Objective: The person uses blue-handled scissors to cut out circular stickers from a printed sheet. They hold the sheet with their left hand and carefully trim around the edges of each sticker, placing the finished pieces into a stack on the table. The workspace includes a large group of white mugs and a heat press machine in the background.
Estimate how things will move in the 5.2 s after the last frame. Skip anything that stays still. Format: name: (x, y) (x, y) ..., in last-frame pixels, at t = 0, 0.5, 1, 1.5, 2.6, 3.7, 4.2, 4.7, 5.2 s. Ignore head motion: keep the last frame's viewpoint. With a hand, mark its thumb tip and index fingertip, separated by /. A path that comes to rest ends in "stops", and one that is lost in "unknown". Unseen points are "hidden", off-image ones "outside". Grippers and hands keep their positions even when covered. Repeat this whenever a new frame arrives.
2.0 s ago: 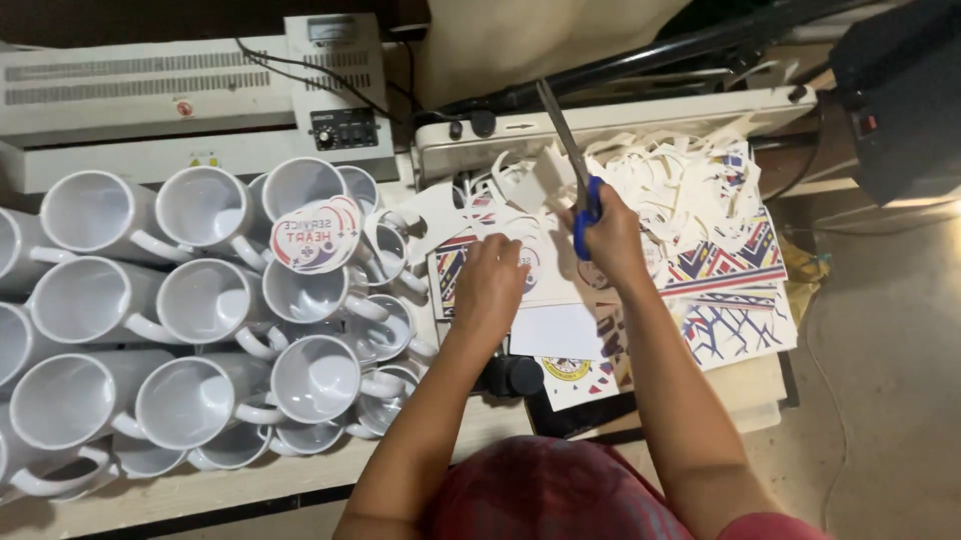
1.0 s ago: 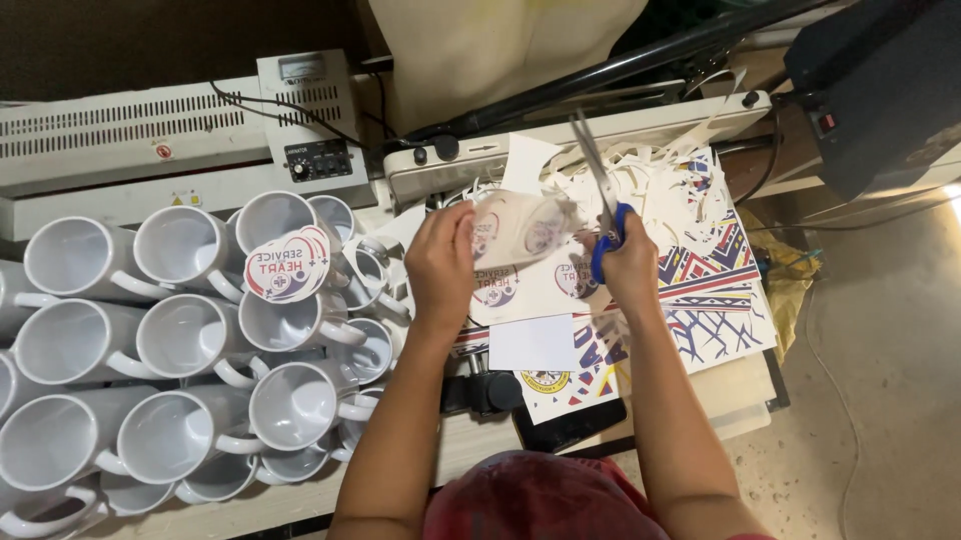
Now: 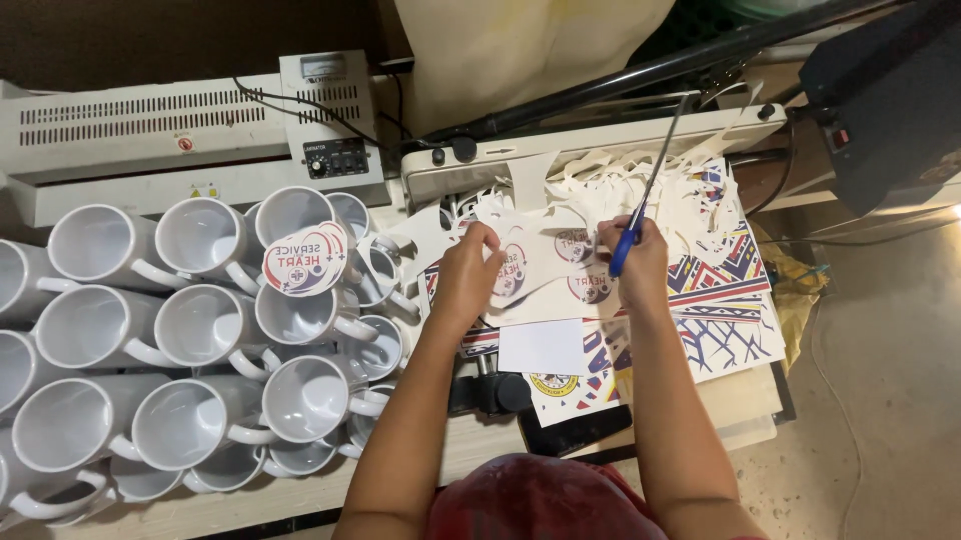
blue-handled scissors: (637, 218) (635, 224) (636, 220) (539, 265) (532, 270) (549, 269) (569, 252) (570, 254) (572, 259)
round Service Heart sticker: (506, 270) (508, 273) (503, 240) (482, 181) (482, 203) (499, 238) (525, 181) (524, 193) (522, 204)
round Service Heart sticker: (574, 245) (577, 246) (580, 241) (553, 43) (573, 94) (609, 213) (610, 192) hidden hidden
left hand: (504, 255)/(491, 245) (503, 261)/(487, 237) (497, 240)/(493, 237) (451, 174)/(445, 161) (457, 184)/(455, 172) (496, 203)/(498, 193) (520, 212)/(516, 197) (517, 212)/(522, 207) (509, 210)/(515, 204)
right hand: (602, 224)/(615, 222) (600, 234)/(615, 237) (601, 233)/(618, 235) (556, 319)/(518, 292) (527, 327)/(531, 306) (560, 330)/(550, 305) (562, 300)/(560, 286) (571, 308)/(565, 284) (583, 322)/(566, 291)

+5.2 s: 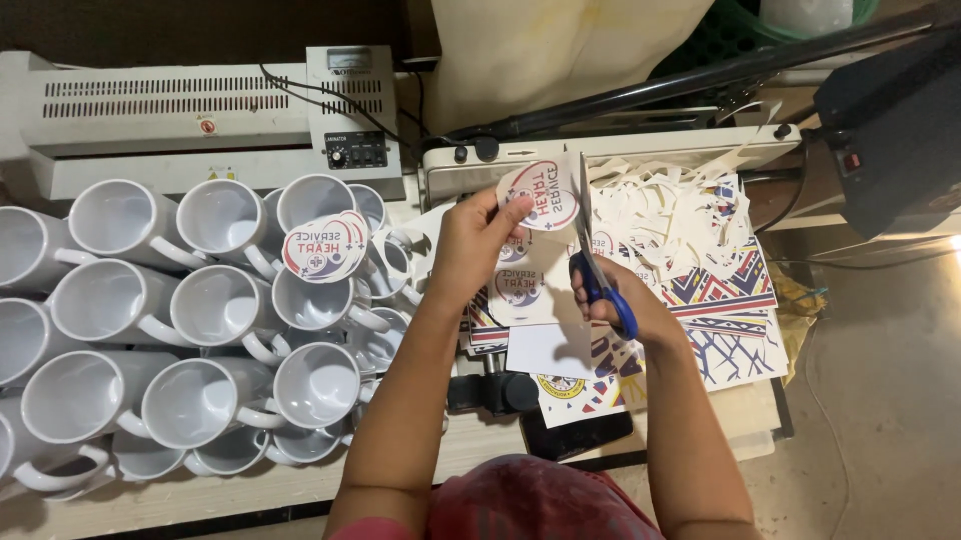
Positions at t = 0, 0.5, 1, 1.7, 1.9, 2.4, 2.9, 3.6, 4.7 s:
blue-handled scissors: (586, 255) (589, 264) (569, 266) (568, 257) (565, 257) (553, 261) stops
round Service Heart sticker: (541, 197) (536, 201) (543, 207) (546, 214) (541, 215) (518, 208) (511, 198) (502, 189) (496, 196)
left hand: (528, 202)/(533, 197) (520, 189)/(510, 216) (528, 200)/(516, 223) (532, 207)/(523, 227) (527, 205)/(517, 224) (500, 187)/(499, 187) (512, 217)/(498, 199) (482, 202)/(480, 184) (470, 200)/(461, 173)
right hand: (594, 316)/(576, 287) (593, 329)/(588, 298) (592, 321)/(559, 303) (591, 309)/(549, 293) (579, 311)/(554, 293) (557, 314)/(548, 301) (549, 306)/(543, 298) (560, 313)/(548, 300) (543, 311)/(549, 300)

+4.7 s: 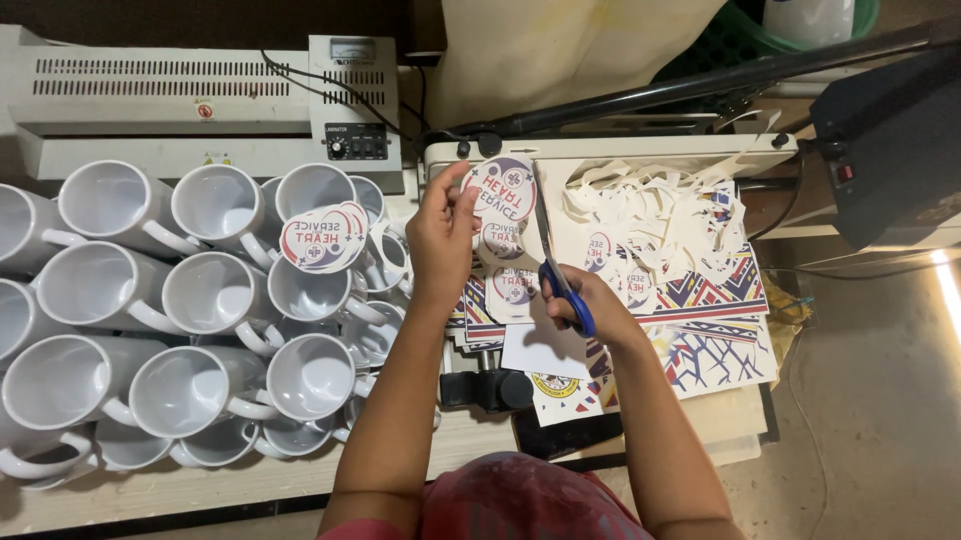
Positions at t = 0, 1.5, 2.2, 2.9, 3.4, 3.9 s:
blue-handled scissors: (548, 258) (553, 268) (592, 217) (341, 162) (345, 178) (593, 189)
round Service Heart sticker: (500, 191) (500, 201) (531, 243) (316, 201) (311, 232) (295, 222)
left hand: (475, 193)/(468, 165) (478, 173)/(485, 158) (533, 213)/(539, 184) (267, 200)/(263, 184) (287, 225)/(272, 200) (560, 271)/(554, 225)
right hand: (543, 307)/(549, 296) (552, 315)/(559, 308) (557, 268)/(561, 247) (318, 207)/(339, 197) (333, 221)/(361, 194) (565, 211)/(586, 209)

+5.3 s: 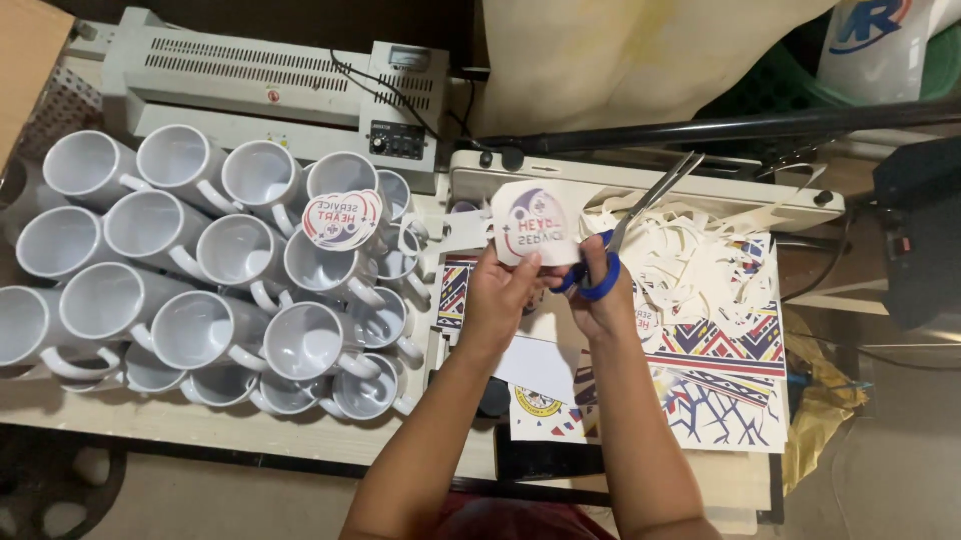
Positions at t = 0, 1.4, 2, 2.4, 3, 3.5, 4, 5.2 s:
blue-handled scissors: (613, 240) (485, 259) (484, 252) (500, 245) (518, 259) (530, 254) (540, 265) (539, 269)
round Service Heart sticker: (535, 225) (470, 171) (471, 166) (492, 169) (488, 184) (498, 197) (496, 197) (485, 213)
left hand: (532, 253)/(535, 235) (466, 205)/(470, 204) (466, 199)/(472, 199) (478, 204)/(484, 204) (473, 215)/(477, 203) (478, 223)/(488, 210) (461, 212)/(476, 206) (455, 195)/(457, 200)
right hand: (599, 239)/(571, 242) (460, 312)/(459, 277) (473, 303)/(468, 289) (490, 296)/(482, 281) (498, 301)/(508, 299) (524, 305)/(520, 293) (524, 313)/(534, 305) (533, 323)/(539, 307)

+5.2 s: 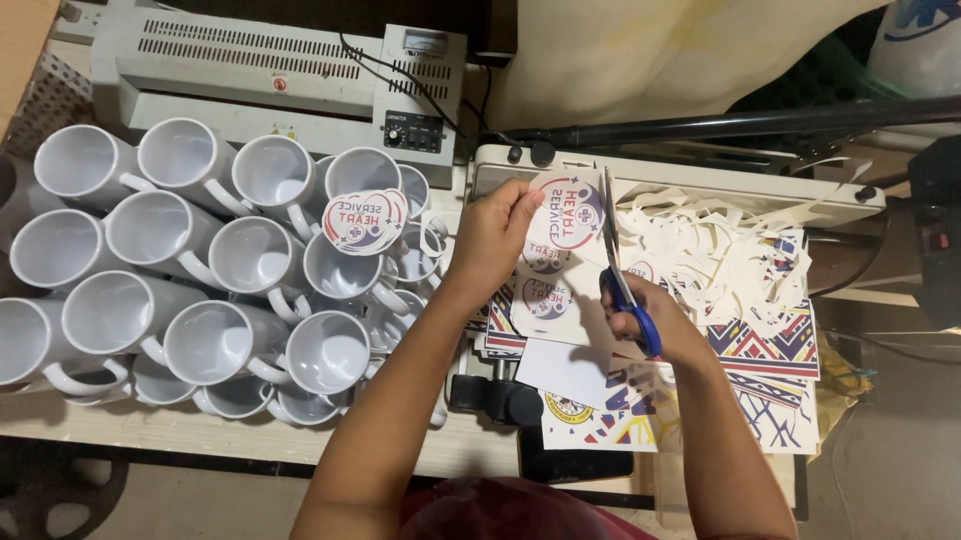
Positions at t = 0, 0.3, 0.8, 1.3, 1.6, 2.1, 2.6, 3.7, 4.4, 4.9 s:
blue-handled scissors: (614, 268) (612, 272) (612, 265) (612, 267) (612, 268) (612, 265) (618, 261) (611, 265) (612, 270) (594, 271)
left hand: (540, 194)/(536, 197) (539, 184)/(540, 186) (558, 183)/(553, 183) (558, 183)/(558, 182) (559, 184)/(560, 188) (562, 215)/(565, 211) (562, 215)/(568, 210) (551, 190)/(554, 191) (555, 186)/(555, 184) (560, 197)/(557, 197)
right hand: (615, 327)/(606, 305) (604, 330)/(607, 309) (617, 324)/(606, 304) (612, 329)/(608, 305) (612, 326)/(611, 307) (609, 318)/(602, 304) (620, 320)/(612, 300) (623, 332)/(605, 302) (622, 335)/(611, 307) (612, 332)/(590, 315)

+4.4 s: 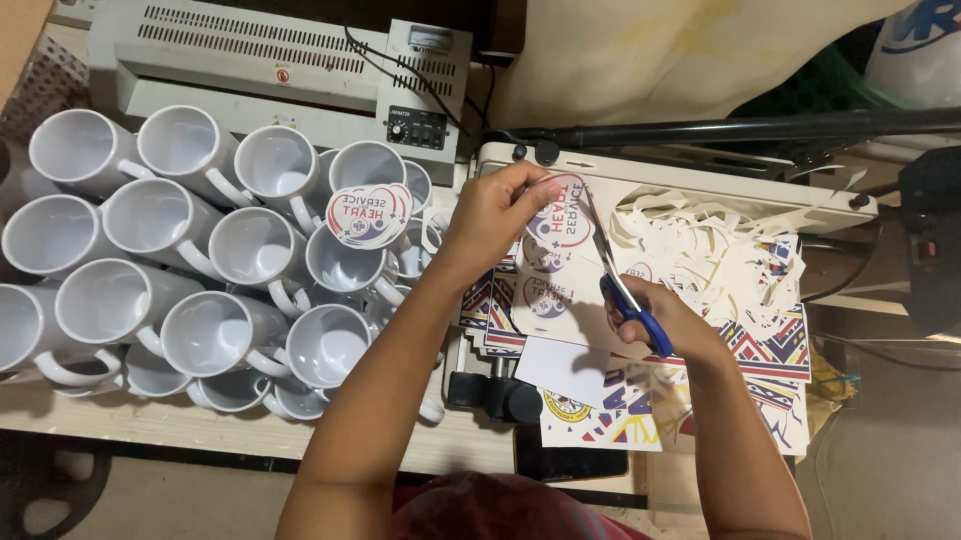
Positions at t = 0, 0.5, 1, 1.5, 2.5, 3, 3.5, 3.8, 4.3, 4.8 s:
blue-handled scissors: (610, 272) (592, 271) (587, 270) (595, 261) (631, 249) (560, 175) (429, 134) (402, 126) (409, 138) (439, 139)
round Service Heart sticker: (560, 212) (564, 222) (566, 234) (564, 228) (559, 238) (502, 216) (371, 204) (368, 197) (377, 201) (391, 199)
left hand: (556, 186)/(557, 184) (561, 197)/(558, 198) (563, 211)/(559, 211) (558, 243)/(550, 220) (537, 222)/(544, 213) (495, 208)/(484, 175) (364, 170)/(377, 155) (371, 165)/(385, 143) (394, 243)/(382, 146) (400, 240)/(401, 165)
right hand: (619, 335)/(608, 308) (610, 332)/(587, 315) (616, 323)/(567, 307) (604, 322)/(586, 299) (601, 293)/(608, 274) (514, 220)/(529, 209) (398, 177)/(416, 166) (381, 179)/(401, 168) (390, 182)/(408, 169) (416, 183)/(439, 170)

